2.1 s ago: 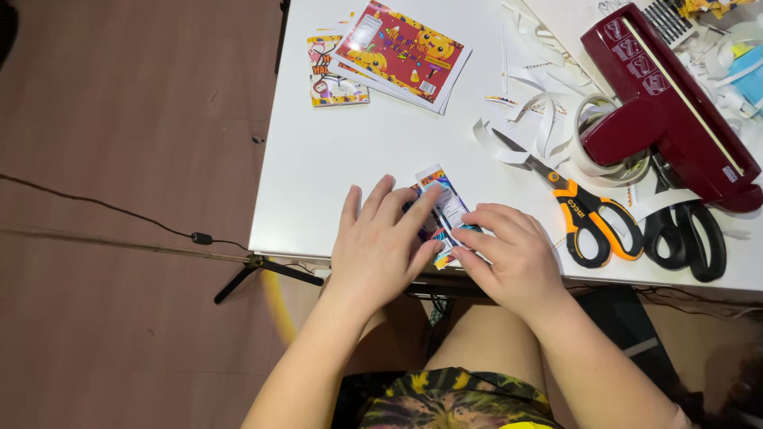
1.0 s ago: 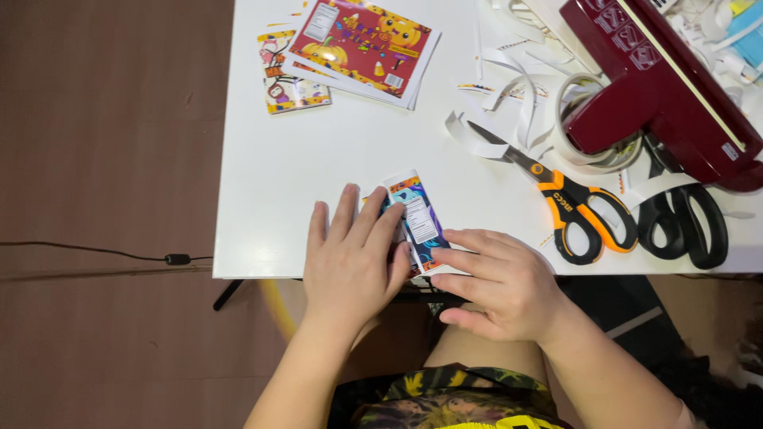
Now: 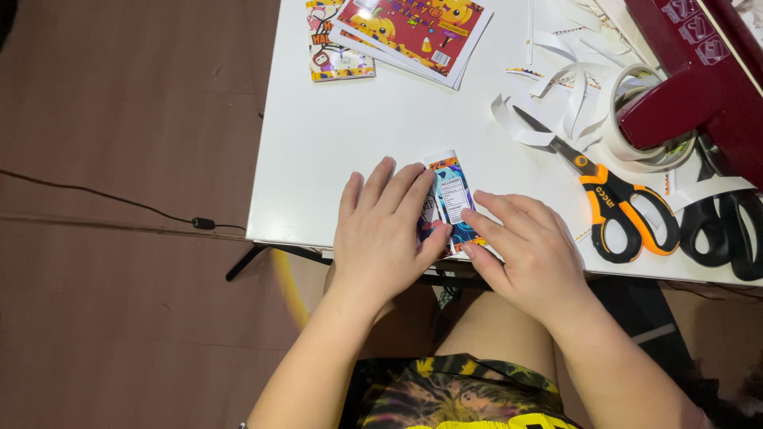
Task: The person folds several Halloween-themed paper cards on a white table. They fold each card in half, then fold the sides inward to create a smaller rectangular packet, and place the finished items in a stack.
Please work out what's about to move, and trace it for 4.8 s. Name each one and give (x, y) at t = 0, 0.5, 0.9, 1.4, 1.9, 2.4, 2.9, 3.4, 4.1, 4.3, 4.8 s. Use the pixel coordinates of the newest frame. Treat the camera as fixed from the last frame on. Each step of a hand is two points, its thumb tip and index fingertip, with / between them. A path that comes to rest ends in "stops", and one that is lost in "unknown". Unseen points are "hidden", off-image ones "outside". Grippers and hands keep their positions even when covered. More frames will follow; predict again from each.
left hand: (441, 226)/(430, 174) (446, 230)/(431, 175) (445, 230)/(429, 174) (443, 231)/(428, 175) (442, 232)/(426, 176) (443, 232)/(427, 177) (433, 229)/(429, 177) (436, 229)/(433, 181) (440, 227)/(434, 188) (434, 229)/(433, 194) (434, 234)/(437, 202)
right hand: (467, 244)/(464, 212) (464, 243)/(465, 206) (457, 240)/(462, 189) (458, 205)/(454, 162) (479, 229)/(466, 190) (493, 271)/(481, 244) (464, 271)/(460, 240) (465, 270)/(461, 244) (461, 269)/(453, 240) (462, 268)/(456, 241) (463, 258)/(448, 242)

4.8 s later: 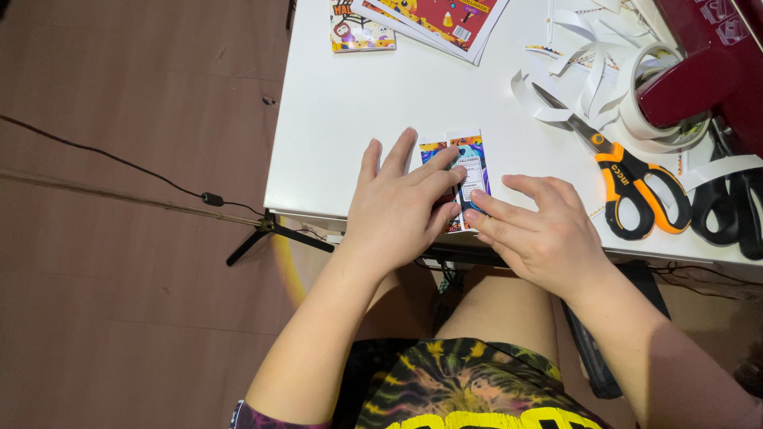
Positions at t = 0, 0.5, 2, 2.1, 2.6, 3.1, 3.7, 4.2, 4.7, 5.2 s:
purple Halloween paper packet: (457, 182) (457, 183) (454, 184) (454, 183) (456, 185) (457, 186) (455, 189) (498, 243) (500, 248) (495, 263)
left hand: (454, 206)/(458, 174) (454, 206)/(460, 175) (464, 206)/(457, 163) (463, 207)/(455, 161) (460, 206)/(455, 159) (459, 206)/(457, 159) (496, 248)/(499, 202) (450, 246)/(450, 223) (454, 258)/(451, 229) (451, 259)/(450, 243)
right hand: (482, 230)/(467, 215) (466, 237)/(459, 215) (483, 215)/(469, 182) (482, 204)/(474, 166) (477, 168)/(474, 128) (499, 234)/(485, 193) (532, 278)/(511, 263) (559, 239)/(573, 198) (550, 238)/(565, 204) (531, 244)/(543, 219)

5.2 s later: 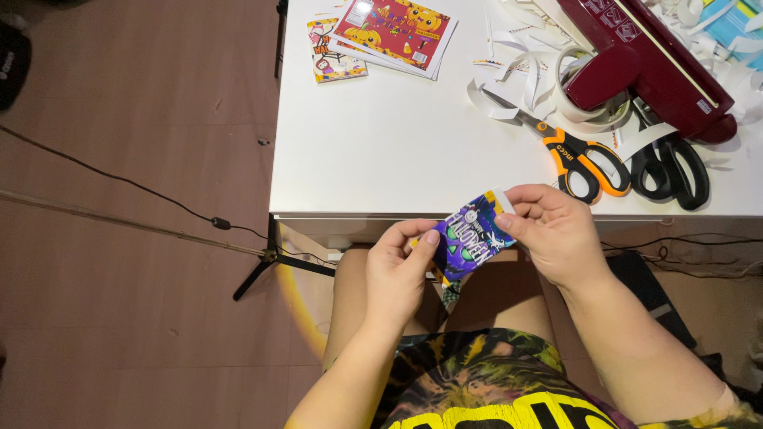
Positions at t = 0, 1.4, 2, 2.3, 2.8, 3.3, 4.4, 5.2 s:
purple Halloween paper packet: (469, 236) (439, 180) (428, 167) (425, 160) (430, 161) stops
left hand: (431, 236)/(429, 225) (427, 202)/(421, 161) (409, 208)/(409, 198) (410, 181)/(408, 182) (403, 171)/(396, 146) (406, 175)/(402, 151) (405, 176)/(402, 164) (404, 175)/(402, 164)
right hand: (496, 216)/(503, 195) (456, 200)/(450, 164) (453, 199)/(450, 190) (450, 180)/(450, 180) (456, 176)/(453, 165) (457, 181)/(453, 169) (461, 172)/(452, 169) (486, 204)/(475, 191)

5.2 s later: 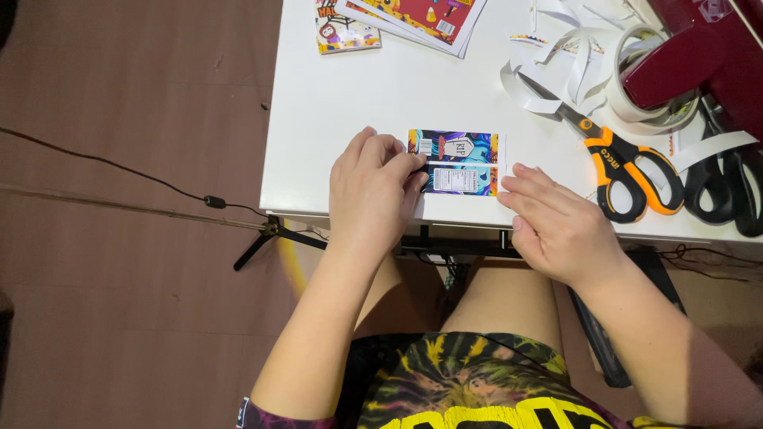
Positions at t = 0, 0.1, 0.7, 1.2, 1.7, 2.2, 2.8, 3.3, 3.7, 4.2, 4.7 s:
purple Halloween paper packet: (454, 163) (455, 163) (457, 165) (458, 168) (487, 248) (496, 319) (485, 329) (463, 194) (456, 184) (453, 188) (458, 173)
left hand: (419, 174)/(418, 161) (421, 174)/(422, 160) (445, 228)/(450, 194) (395, 224)/(401, 189) (455, 233)/(451, 222) (480, 297)/(478, 294) (460, 294)/(451, 305) (430, 153)/(429, 138) (483, 188)/(469, 163) (404, 158)/(404, 136) (449, 219)/(441, 170)
right hand: (514, 217)/(501, 200) (511, 215)/(500, 198) (504, 216)/(497, 203) (489, 221)/(499, 198) (525, 222)/(526, 223) (503, 283)/(497, 249) (547, 294)/(550, 272) (516, 171)/(497, 159) (504, 181)/(487, 177) (511, 180)/(490, 175) (450, 166)/(463, 130)

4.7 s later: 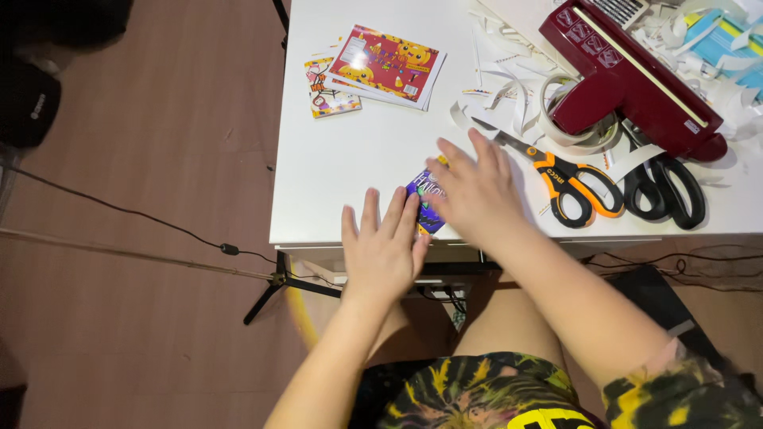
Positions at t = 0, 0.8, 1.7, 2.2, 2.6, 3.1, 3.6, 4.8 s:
purple Halloween paper packet: (430, 198) (430, 193) (439, 195) (440, 194) (441, 193) (449, 185) (444, 154) (302, 77)
left hand: (426, 235)/(415, 196) (436, 239)/(417, 206) (456, 243)/(451, 225) (423, 181)/(423, 145) (426, 163)/(421, 155) (421, 151)/(420, 129) (412, 159)/(403, 110) (292, 117)/(290, 80)
right hand: (424, 193)/(431, 165) (445, 169)/(437, 143) (447, 171)/(438, 158) (448, 170)/(441, 150) (449, 170)/(448, 141) (466, 174)/(473, 125) (466, 169)/(474, 123) (445, 153)/(444, 131)

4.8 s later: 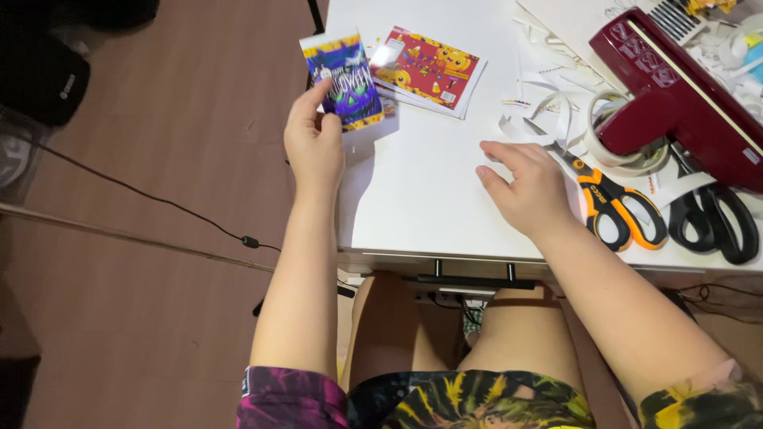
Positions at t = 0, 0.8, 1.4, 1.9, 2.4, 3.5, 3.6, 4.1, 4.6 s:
purple Halloween paper packet: (342, 81) (349, 94) (363, 91) stops
red pumpkin Halloween card: (427, 68) (423, 57) (417, 67) (423, 67) (426, 78) (424, 203) (418, 205) (418, 213) (459, 212)
left hand: (327, 121)/(329, 83) (334, 125)/(332, 90) (357, 125)/(331, 81) (356, 126)/(342, 90) (351, 123)/(347, 95) (433, 254)/(419, 211) (418, 258)/(410, 217) (403, 263)/(394, 222) (417, 264)/(402, 225)
right hand: (483, 169)/(484, 146) (438, 94)/(430, 76) (431, 111)/(425, 97) (431, 104)/(423, 86) (431, 105)/(426, 102) (447, 247)/(448, 240) (443, 249)/(447, 243) (442, 256)/(445, 248) (495, 244)/(517, 199)

